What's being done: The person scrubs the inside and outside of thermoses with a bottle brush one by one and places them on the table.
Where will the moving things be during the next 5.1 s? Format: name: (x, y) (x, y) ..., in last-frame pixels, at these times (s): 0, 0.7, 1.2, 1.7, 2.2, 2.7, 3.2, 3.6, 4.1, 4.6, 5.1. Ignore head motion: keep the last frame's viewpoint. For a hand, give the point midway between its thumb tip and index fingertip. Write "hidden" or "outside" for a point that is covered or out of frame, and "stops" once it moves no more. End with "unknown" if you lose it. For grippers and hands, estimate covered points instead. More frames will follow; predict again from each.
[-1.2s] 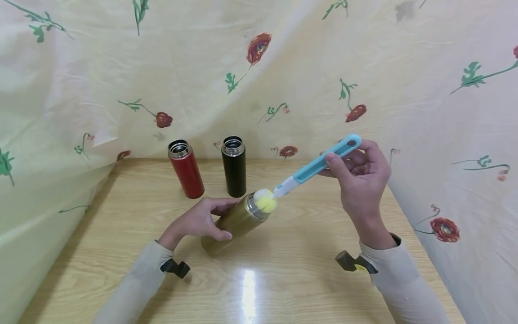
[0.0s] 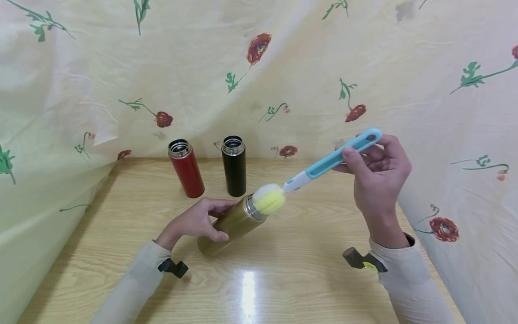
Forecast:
bottle brush with yellow sponge and blue handle: (300, 180) (305, 179) (311, 178) (323, 173) (347, 157) (345, 156) (336, 160) (325, 162) (311, 159) (299, 162) (297, 170)
left hand: (243, 219) (241, 220) (240, 221) (240, 221) (238, 216) (243, 214) (243, 210) (242, 206) stops
right hand: (360, 144) (367, 144) (373, 145) (393, 139) (419, 134) (417, 132) (404, 136) (387, 141) (370, 144) (356, 151) (350, 159)

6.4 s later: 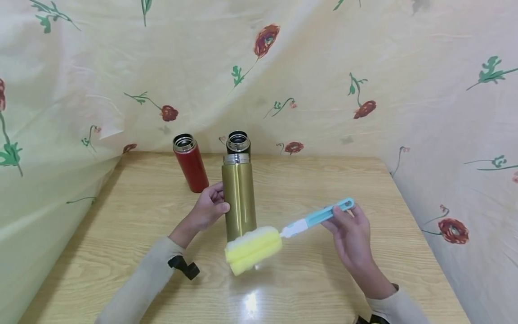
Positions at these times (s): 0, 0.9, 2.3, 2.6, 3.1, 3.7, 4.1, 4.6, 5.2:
bottle brush with yellow sponge and blue handle: (295, 228) (295, 211) (298, 162) (300, 172) (301, 195) (301, 209) (301, 209) (302, 206) (302, 205)
right hand: (344, 206) (345, 193) (350, 153) (351, 163) (351, 181) (350, 189) stops

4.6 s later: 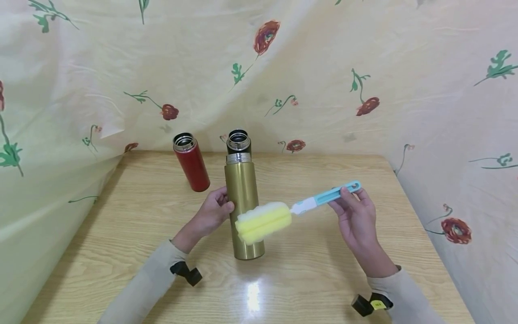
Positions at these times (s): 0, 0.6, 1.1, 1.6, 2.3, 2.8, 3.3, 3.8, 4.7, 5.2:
bottle brush with yellow sponge and blue handle: (303, 206) (303, 205) (305, 198) (304, 182) (302, 162) (300, 175) (299, 199) (301, 217) (300, 228) (300, 202)
left hand: (249, 196) (248, 198) (245, 192) (246, 195) (245, 195) (243, 192) (239, 191) (239, 188) (237, 186) (240, 190)
right hand: (353, 187) (351, 187) (356, 184) (356, 171) (353, 154) (352, 167) (349, 185) (351, 201) (350, 208) (351, 186)

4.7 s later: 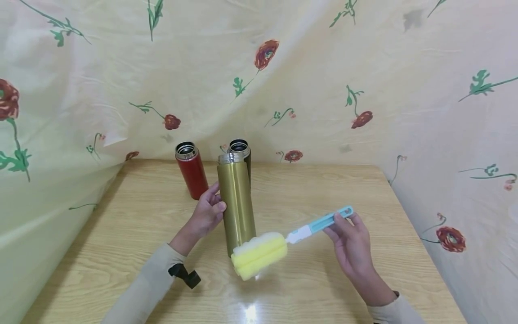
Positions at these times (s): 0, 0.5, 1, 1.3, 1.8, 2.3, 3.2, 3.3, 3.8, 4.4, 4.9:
gold thermos: (237, 205) (241, 209) (243, 217) (243, 218) (242, 216) (241, 216) (246, 215) (246, 215) (246, 217) stops
bottle brush with yellow sponge and blue handle: (299, 234) (298, 208) (300, 181) (298, 171) (297, 174) (300, 188) (303, 191) (303, 191) (303, 191) (301, 183) (301, 172)
left hand: (238, 192) (240, 196) (245, 199) (244, 200) (243, 199) (244, 203) (250, 201) (251, 200) (249, 205) stops
right hand: (346, 214) (347, 192) (347, 173) (346, 165) (346, 169) (348, 180) (351, 183) (351, 183) (350, 184) (349, 177) (349, 168)

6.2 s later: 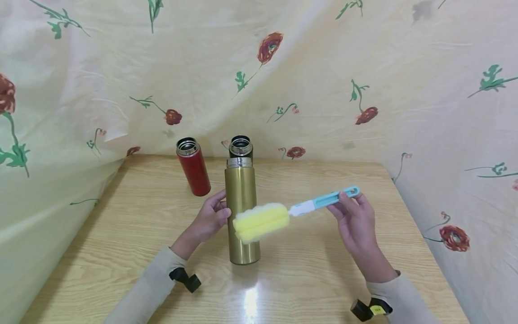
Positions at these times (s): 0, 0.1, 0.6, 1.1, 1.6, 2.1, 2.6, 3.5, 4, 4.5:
gold thermos: (242, 210) (242, 210) (241, 210) (241, 208) (239, 196) (238, 194) (240, 195) (236, 195) stops
bottle brush with yellow sponge and blue handle: (302, 208) (302, 213) (299, 233) (299, 238) (301, 248) (294, 241) (284, 243) (286, 240) (296, 240) (287, 241)
left hand: (245, 199) (245, 199) (245, 198) (245, 196) (238, 187) (237, 184) (239, 183) (234, 183) stops
right hand: (351, 193) (349, 196) (344, 207) (346, 211) (351, 217) (349, 219) (339, 222) (342, 222) (355, 222) (344, 224)

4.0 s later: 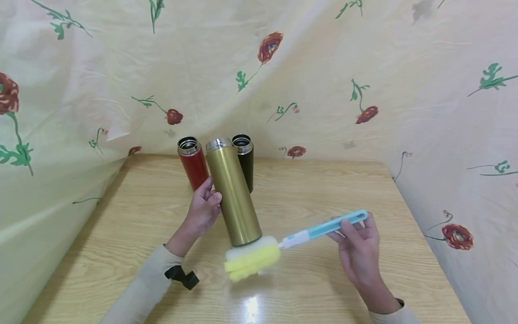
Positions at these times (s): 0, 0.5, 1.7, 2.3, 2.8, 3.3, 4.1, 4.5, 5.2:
gold thermos: (234, 193) (236, 194) (232, 192) (227, 191) (218, 188) (203, 186) (167, 176) (156, 169) (152, 165)
bottle brush with yellow sponge and blue handle: (296, 238) (288, 239) (289, 236) (301, 236) (307, 234) (322, 222) (334, 207) stops
left hand: (233, 182) (234, 185) (231, 184) (226, 182) (217, 185) (205, 186) (169, 177) (158, 169) (155, 163)
right hand: (355, 220) (344, 222) (346, 221) (361, 222) (368, 220) (383, 210) (395, 197) stops

